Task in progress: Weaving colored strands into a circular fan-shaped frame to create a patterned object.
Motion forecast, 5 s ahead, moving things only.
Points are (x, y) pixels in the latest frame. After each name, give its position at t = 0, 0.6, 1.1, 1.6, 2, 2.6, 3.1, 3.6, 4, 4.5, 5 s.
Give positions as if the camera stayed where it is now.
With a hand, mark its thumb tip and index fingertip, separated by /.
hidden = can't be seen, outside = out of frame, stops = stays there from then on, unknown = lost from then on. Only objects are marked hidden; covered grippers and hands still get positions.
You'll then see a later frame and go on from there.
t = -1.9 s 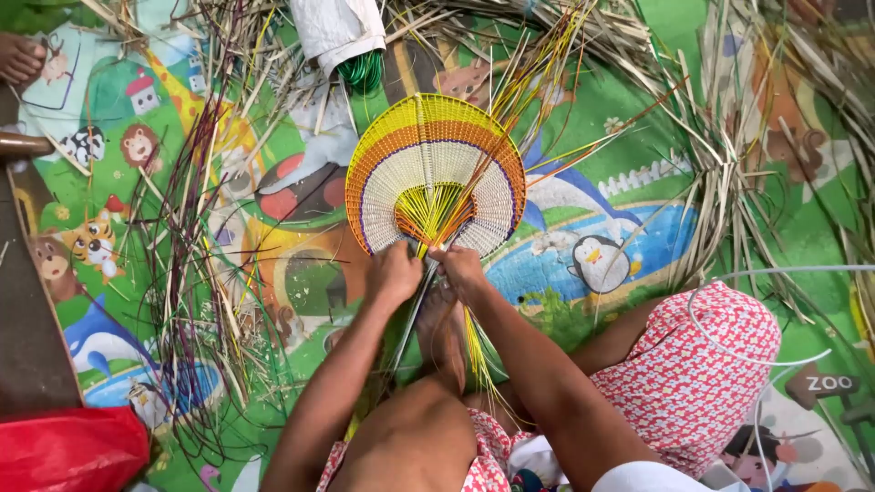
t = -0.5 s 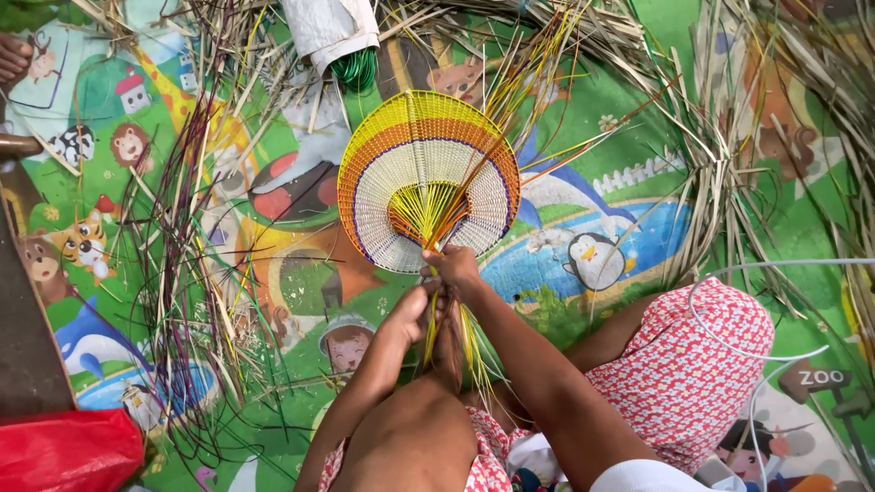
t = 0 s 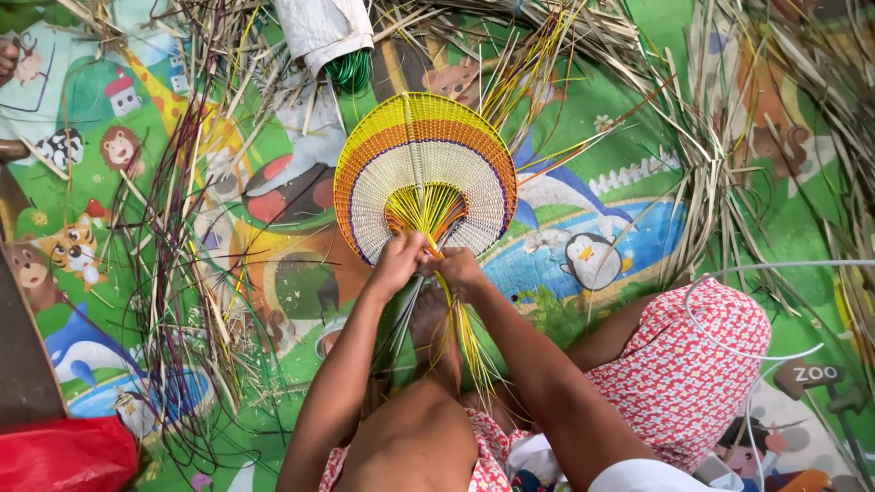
left hand: (421, 230)/(429, 247) (336, 270)/(312, 253) (416, 281)/(414, 289) (431, 247)/(434, 259) (434, 253)/(434, 258) (434, 256)/(434, 263) (435, 256)/(435, 263) (433, 260)/(436, 260) (433, 261)/(438, 258) (433, 252)/(435, 267) (434, 248)/(433, 271)
right hand: (430, 259)/(434, 263) (428, 255)/(433, 265) (432, 258)/(442, 267) (430, 260)/(438, 271) (515, 359)/(529, 350) (456, 271)/(440, 272) (455, 261)/(448, 261) (446, 267)/(448, 267) (453, 280)/(461, 288) (442, 230)/(446, 233) (461, 299)/(462, 306)

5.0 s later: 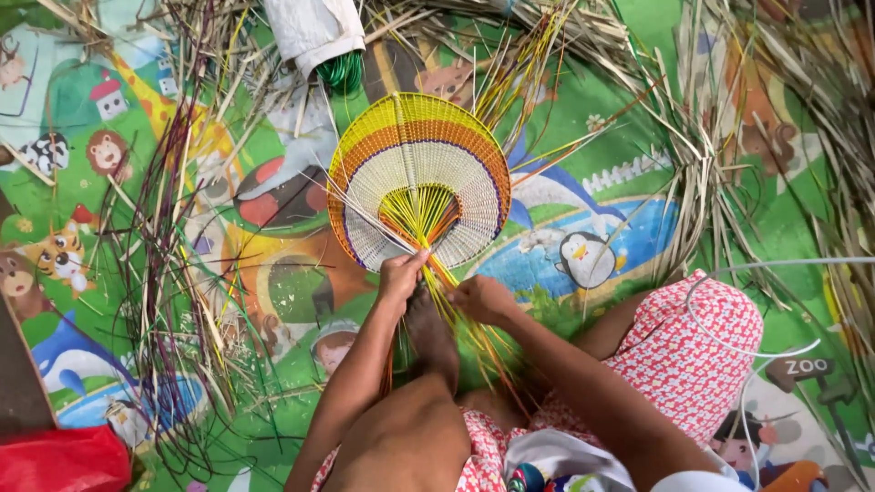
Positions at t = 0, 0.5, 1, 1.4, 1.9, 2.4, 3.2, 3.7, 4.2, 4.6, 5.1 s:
left hand: (426, 249)/(425, 272) (428, 250)/(424, 268) (430, 249)/(423, 265) (431, 250)/(422, 267) (434, 259)/(428, 275) (428, 266)/(427, 270) (423, 267)/(428, 270) (430, 272)/(433, 265) (429, 262)/(425, 272) (433, 263)/(428, 277) (437, 261)/(432, 271)
right hand: (454, 300)/(455, 307) (443, 263)/(442, 266) (443, 260)/(442, 266) (446, 269)/(446, 273) (458, 257)/(459, 266) (416, 326)/(416, 309) (432, 252)/(444, 258) (412, 262)/(414, 253) (472, 292)/(479, 292) (438, 270)/(442, 275) (447, 276)/(451, 286)

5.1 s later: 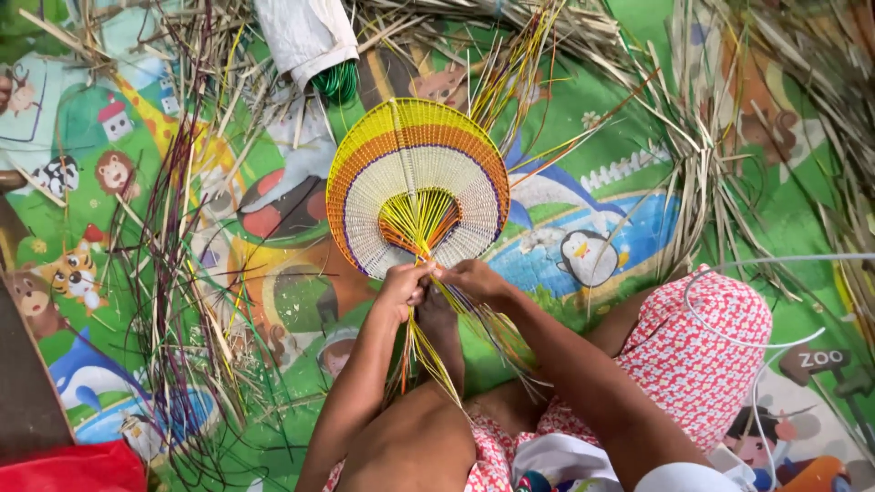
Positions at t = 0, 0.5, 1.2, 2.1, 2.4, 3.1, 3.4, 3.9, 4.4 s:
left hand: (434, 261)/(429, 272) (423, 259)/(426, 272) (424, 261)/(426, 269) (367, 373)/(372, 375) (417, 276)/(414, 309) (414, 269)/(412, 274) (417, 274)/(417, 276) (383, 313)/(371, 307) (363, 297)/(363, 291)
right hand: (445, 277)/(449, 286) (479, 313)/(480, 324) (447, 289)/(450, 302) (425, 265)/(425, 269) (424, 268)/(424, 271) (424, 270)/(427, 274) (422, 271)/(425, 277) (428, 269)/(430, 274) (426, 263)/(430, 270)

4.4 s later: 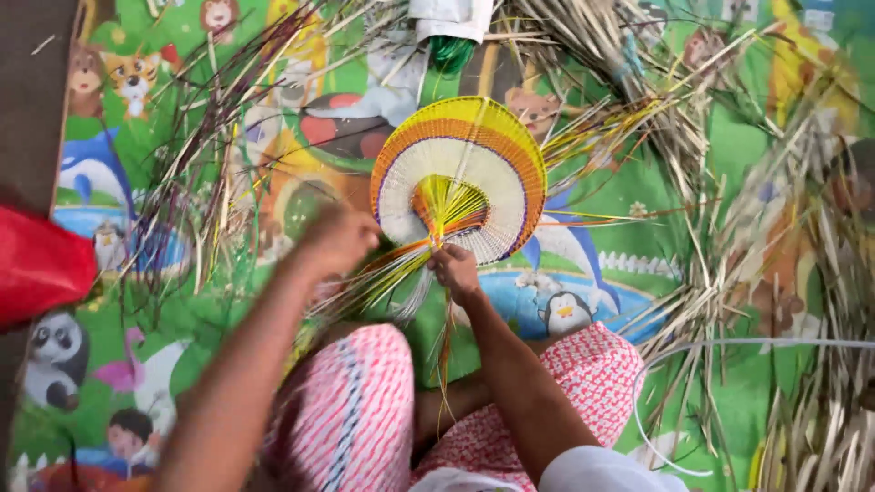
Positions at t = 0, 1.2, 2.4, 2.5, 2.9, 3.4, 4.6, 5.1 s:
left hand: (372, 240)/(374, 236) (402, 230)/(405, 225) (422, 246)/(417, 249) (417, 250)/(410, 252) (429, 247)/(419, 252) (413, 246)/(403, 253) (432, 222)/(428, 234) (415, 249)/(408, 255)
right hand: (435, 247)/(435, 254) (437, 254)/(434, 263) (428, 255)/(431, 257) (427, 255)/(429, 257) (428, 254)/(430, 254) (428, 254)/(430, 255) (441, 245)/(443, 259) (452, 245)/(455, 255)

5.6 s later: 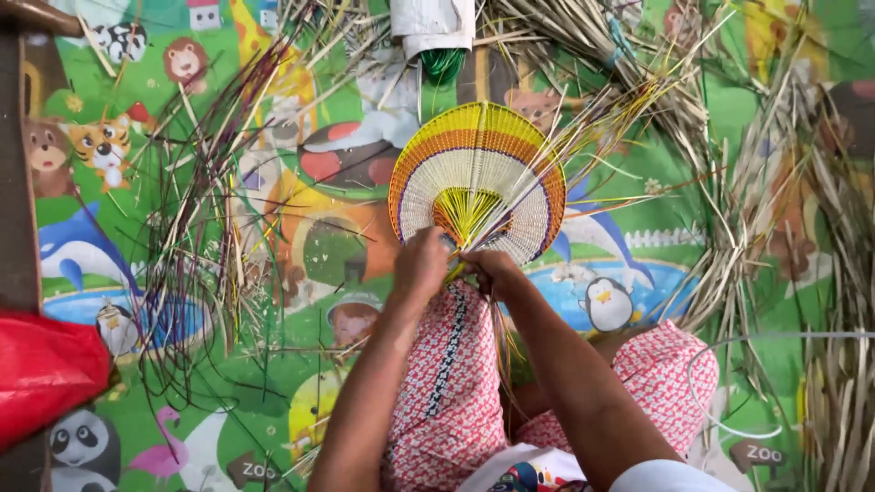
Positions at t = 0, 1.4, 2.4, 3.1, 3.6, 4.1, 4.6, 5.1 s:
left hand: (444, 248)/(441, 232) (457, 262)/(454, 276) (422, 251)/(430, 262) (462, 232)/(449, 247) (470, 237)/(459, 248) (458, 258)/(454, 268) stops
right hand: (465, 252)/(470, 266) (460, 251)/(465, 261) (456, 252)/(453, 266) (460, 254)/(466, 267) (463, 257)/(469, 267) (527, 370)/(528, 367) (468, 276)/(455, 272) (464, 269)/(466, 277)

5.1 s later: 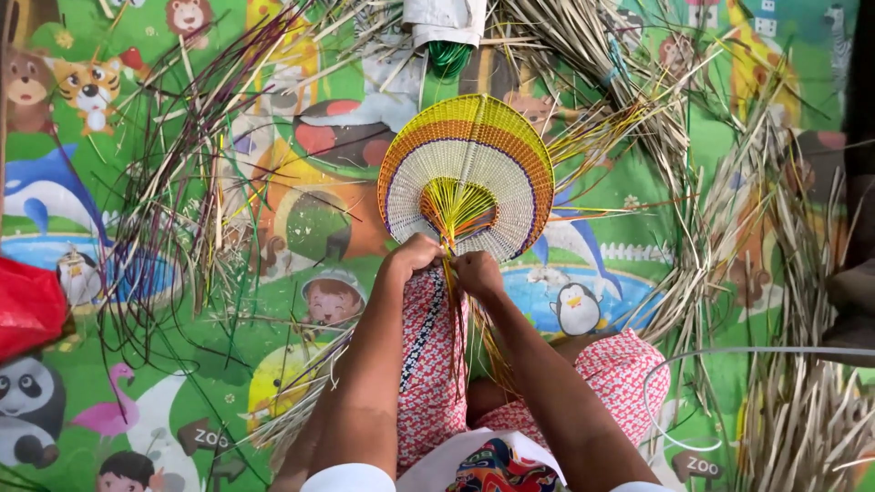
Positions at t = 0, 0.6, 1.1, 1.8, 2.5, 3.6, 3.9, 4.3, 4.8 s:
left hand: (448, 255)/(442, 261) (446, 255)/(441, 261) (447, 247)/(440, 258) (443, 246)/(433, 254) (444, 245)/(433, 252) (430, 263)/(433, 255) (436, 256)/(427, 253) (439, 257)/(438, 258) (442, 242)/(434, 256)
right hand: (454, 264)/(454, 271) (454, 236)/(465, 248) (457, 233)/(465, 256) (445, 257)/(443, 261) (450, 258)/(452, 266) (441, 276)/(443, 282) (441, 238)/(440, 225) (446, 224)/(452, 221) (466, 250)/(462, 243)

